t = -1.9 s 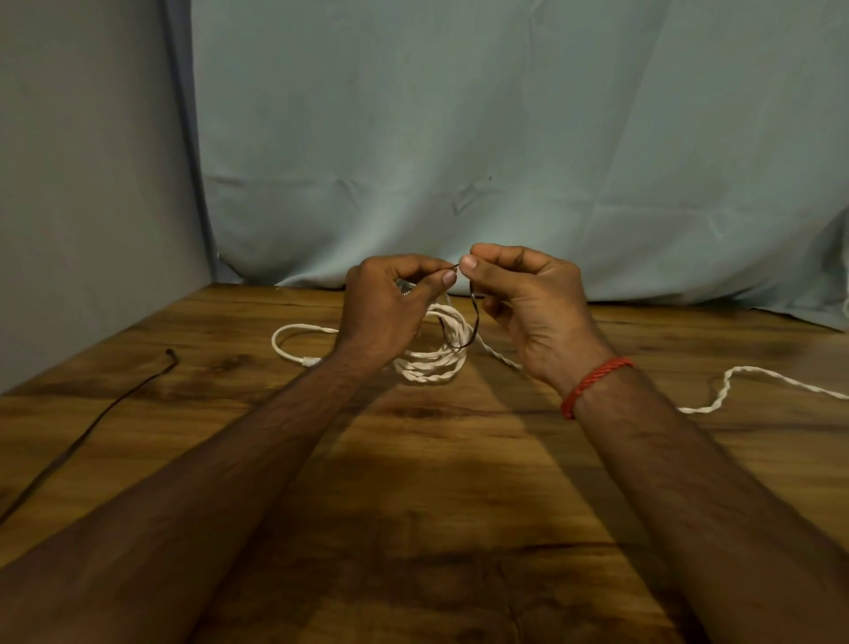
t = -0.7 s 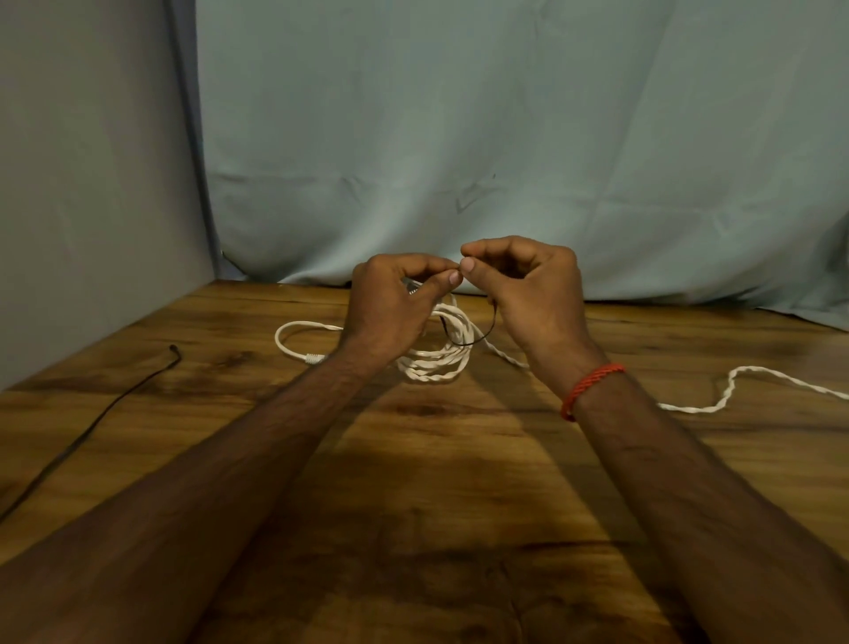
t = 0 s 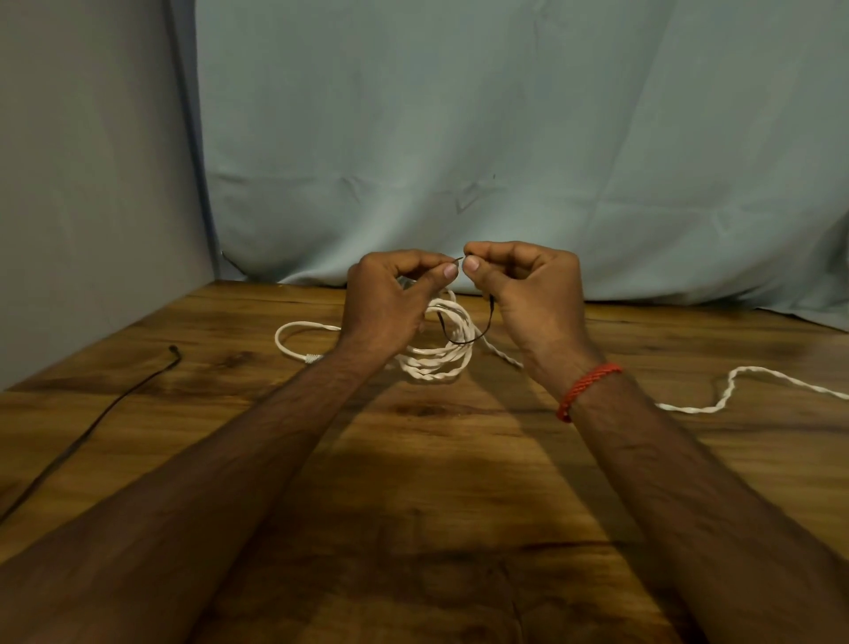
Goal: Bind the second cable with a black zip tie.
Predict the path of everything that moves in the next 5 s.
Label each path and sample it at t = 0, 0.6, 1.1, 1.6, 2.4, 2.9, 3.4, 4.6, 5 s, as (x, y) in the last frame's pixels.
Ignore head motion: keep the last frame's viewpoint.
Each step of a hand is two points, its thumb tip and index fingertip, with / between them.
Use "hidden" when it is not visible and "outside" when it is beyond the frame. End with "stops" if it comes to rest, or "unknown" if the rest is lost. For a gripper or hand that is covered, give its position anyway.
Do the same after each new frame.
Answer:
coiled white cable: (439, 343) (436, 342) (436, 343) (442, 349) (439, 348) (439, 354) (442, 353) (453, 360) (446, 353)
black zip tie: (478, 337) (477, 337) (478, 338) (476, 335) (475, 330) (470, 327) (442, 302) (535, 260) (494, 185)
left hand: (450, 265)/(451, 261) (455, 271)/(454, 264) (454, 269)/(456, 263) (460, 275)/(462, 272) (457, 279)/(463, 272) (460, 281)/(468, 273) (453, 263)/(464, 270) (475, 285)/(476, 306) (462, 271)/(466, 293)
right hand: (467, 265)/(471, 249) (464, 263)/(468, 252) (463, 266)/(467, 254) (457, 271)/(461, 259) (465, 261)/(464, 264) (466, 262)/(471, 267) (475, 257)/(477, 265) (620, 220)/(614, 218) (516, 228)/(503, 245)

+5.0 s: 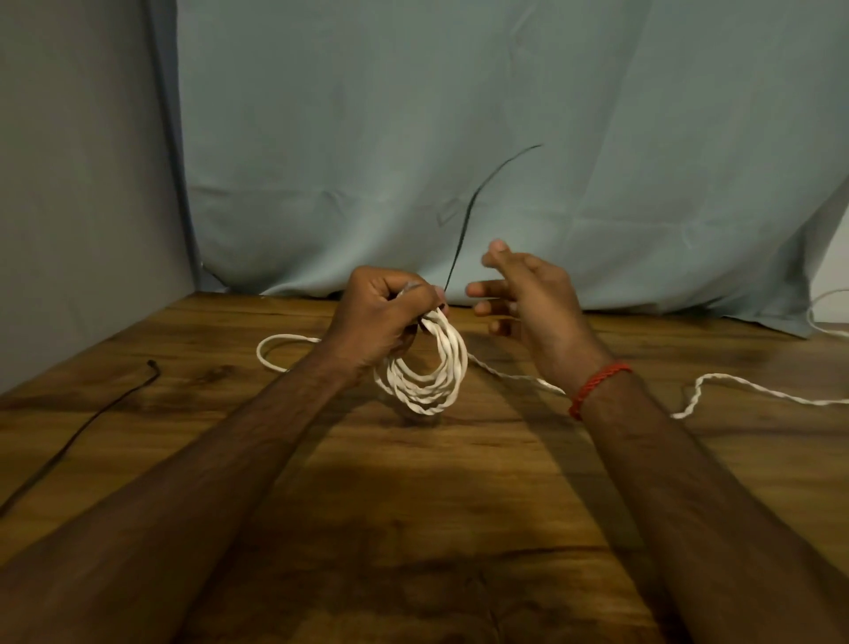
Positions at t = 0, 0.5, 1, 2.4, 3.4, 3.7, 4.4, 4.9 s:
coiled white cable: (427, 367) (447, 364) (445, 358) (469, 337) (465, 347) (456, 343) (408, 331) (425, 293)
black zip tie: (471, 206) (477, 226) (498, 216) (527, 216) (498, 261) (468, 277) (404, 313) (409, 301)
left hand: (442, 287)/(446, 308) (447, 291)/(450, 318) (445, 292)/(447, 295) (472, 298)/(471, 289) (451, 290)/(459, 279) (441, 278)/(434, 301) (399, 290)/(396, 304) (405, 270)/(404, 297)
right hand: (494, 245)/(482, 261) (459, 264)/(453, 279) (470, 244)/(459, 254) (497, 235)/(484, 243) (444, 299)/(455, 316) (443, 294)/(478, 332) (413, 330)/(425, 316) (402, 310)/(410, 325)

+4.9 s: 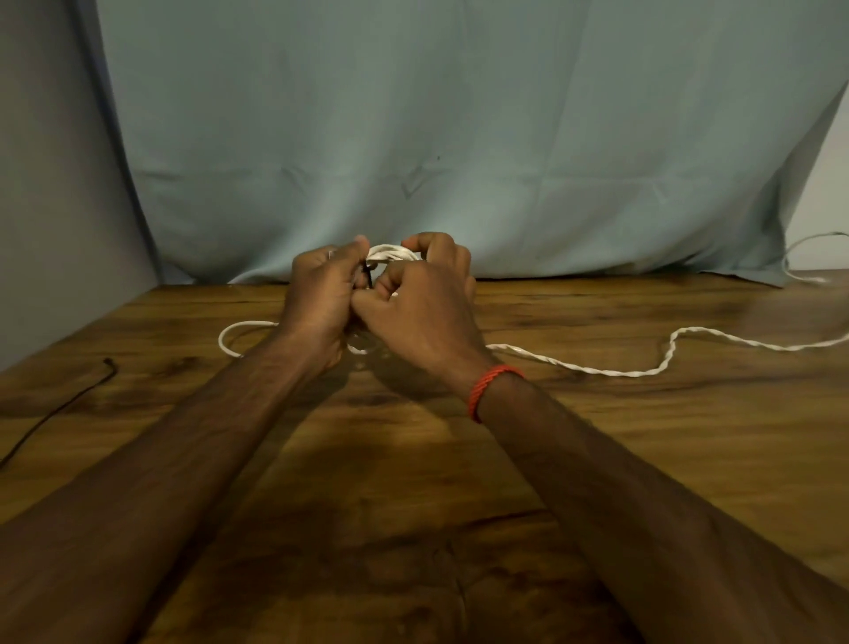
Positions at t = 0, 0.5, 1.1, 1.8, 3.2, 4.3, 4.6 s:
coiled white cable: (386, 266) (367, 311) (403, 334) (412, 335) (363, 290) (370, 304) (370, 296)
black zip tie: (367, 275) (354, 287) (405, 238) (425, 243) (362, 268) (376, 277) (378, 272)
left hand: (363, 243)/(363, 271) (358, 240)/(355, 269) (394, 262)/(398, 291) (413, 253)/(408, 293) (346, 223)/(351, 265) (370, 239)/(365, 279) (370, 245)/(377, 272)
right hand: (359, 284)/(369, 299) (353, 254)/(357, 291) (443, 180)/(398, 222) (435, 230)/(440, 218) (364, 289)/(378, 281) (372, 306)/(372, 305) (370, 290)/(380, 310)

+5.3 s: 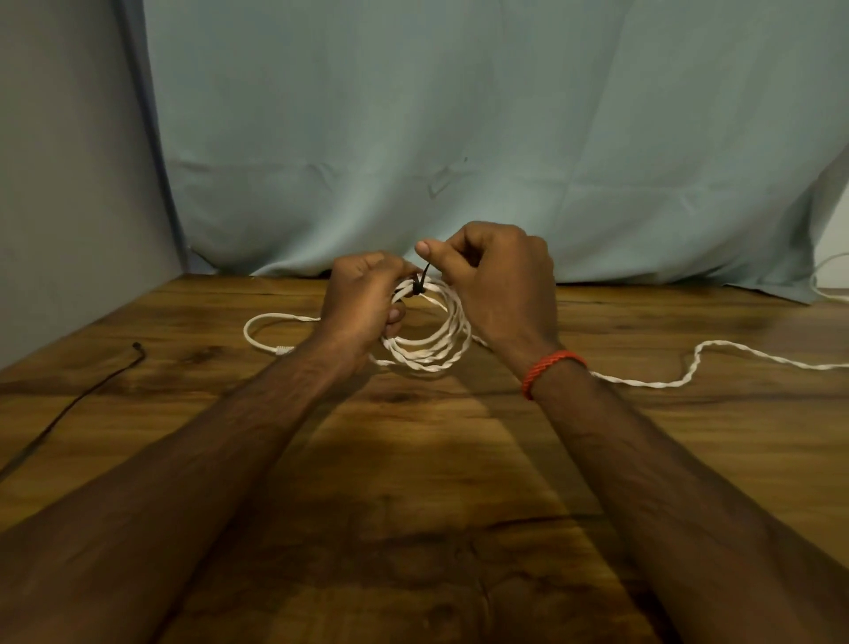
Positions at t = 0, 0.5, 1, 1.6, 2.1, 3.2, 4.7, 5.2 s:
coiled white cable: (427, 327) (435, 311) (426, 301) (422, 302) (424, 304) (422, 323) (437, 324) (410, 294)
black zip tie: (422, 277) (438, 274) (442, 257) (430, 255) (428, 259) (418, 274) (452, 245) (421, 246)
left hand: (403, 265)/(414, 279) (428, 283)/(426, 263) (429, 274)/(418, 249) (421, 268)/(413, 248) (428, 273)/(424, 251) (407, 235)/(405, 239) (443, 259)/(444, 267) (398, 231)/(405, 237)
right hand: (419, 235)/(443, 265) (439, 240)/(498, 217) (444, 247)/(469, 217) (443, 251)/(440, 240) (443, 262)/(432, 254) (418, 257)/(421, 264) (467, 224)/(461, 239) (437, 230)/(435, 232)

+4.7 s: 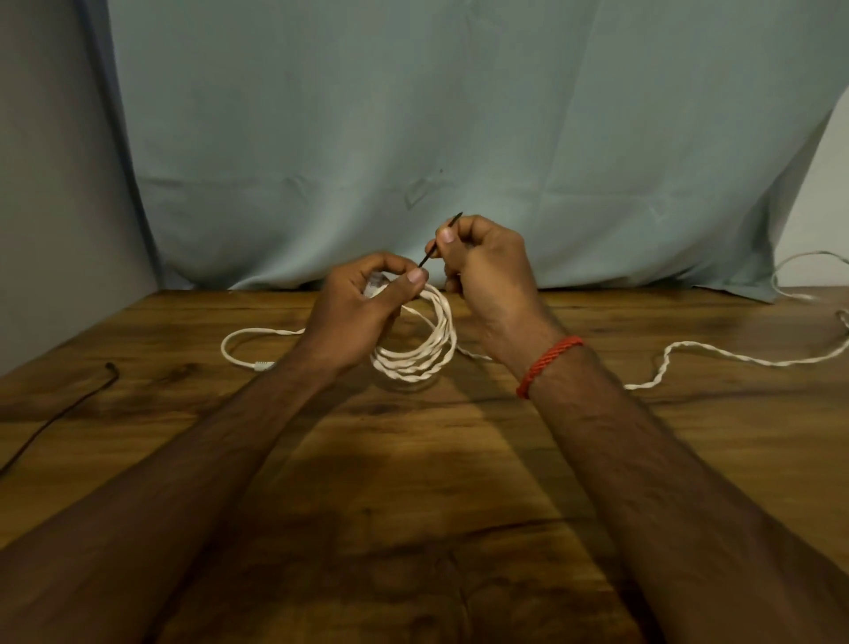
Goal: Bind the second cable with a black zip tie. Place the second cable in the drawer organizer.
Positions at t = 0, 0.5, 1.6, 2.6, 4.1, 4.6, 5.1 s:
coiled white cable: (415, 335) (386, 306) (405, 338) (487, 328) hidden hidden hidden
black zip tie: (427, 258) (391, 260) (405, 293) (492, 256) hidden hidden hidden
left hand: (419, 271)/(420, 279) (374, 245)/(381, 250) (405, 267)/(406, 281) (455, 245)/(475, 283) unknown
right hand: (441, 236)/(436, 251) (411, 243)/(408, 246) (407, 283)/(410, 275) (491, 265)/(487, 283) unknown

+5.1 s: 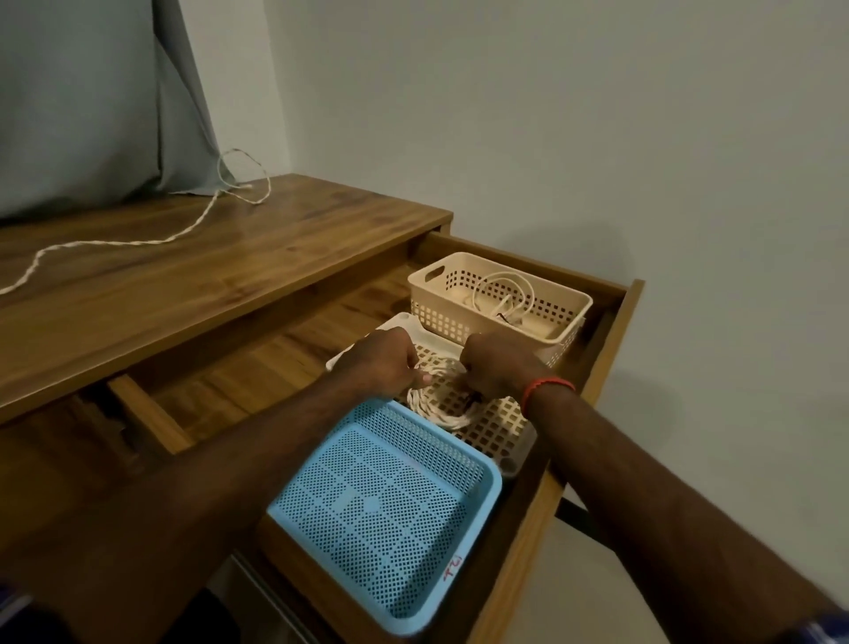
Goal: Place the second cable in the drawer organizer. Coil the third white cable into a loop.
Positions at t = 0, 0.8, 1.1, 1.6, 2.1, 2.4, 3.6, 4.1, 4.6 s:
long twisted white cable: (40, 255) (40, 255) (40, 255) (40, 255) (40, 255) (40, 255) (62, 311) (92, 314) outside
left hand: (434, 380)/(411, 380) (431, 359)/(421, 361) (422, 358)/(405, 346) (239, 272)/(228, 233) outside outside outside outside outside
right hand: (454, 377)/(469, 368) (465, 368)/(480, 350) (458, 345)/(475, 335) (310, 277)/(317, 217) outside outside outside outside outside

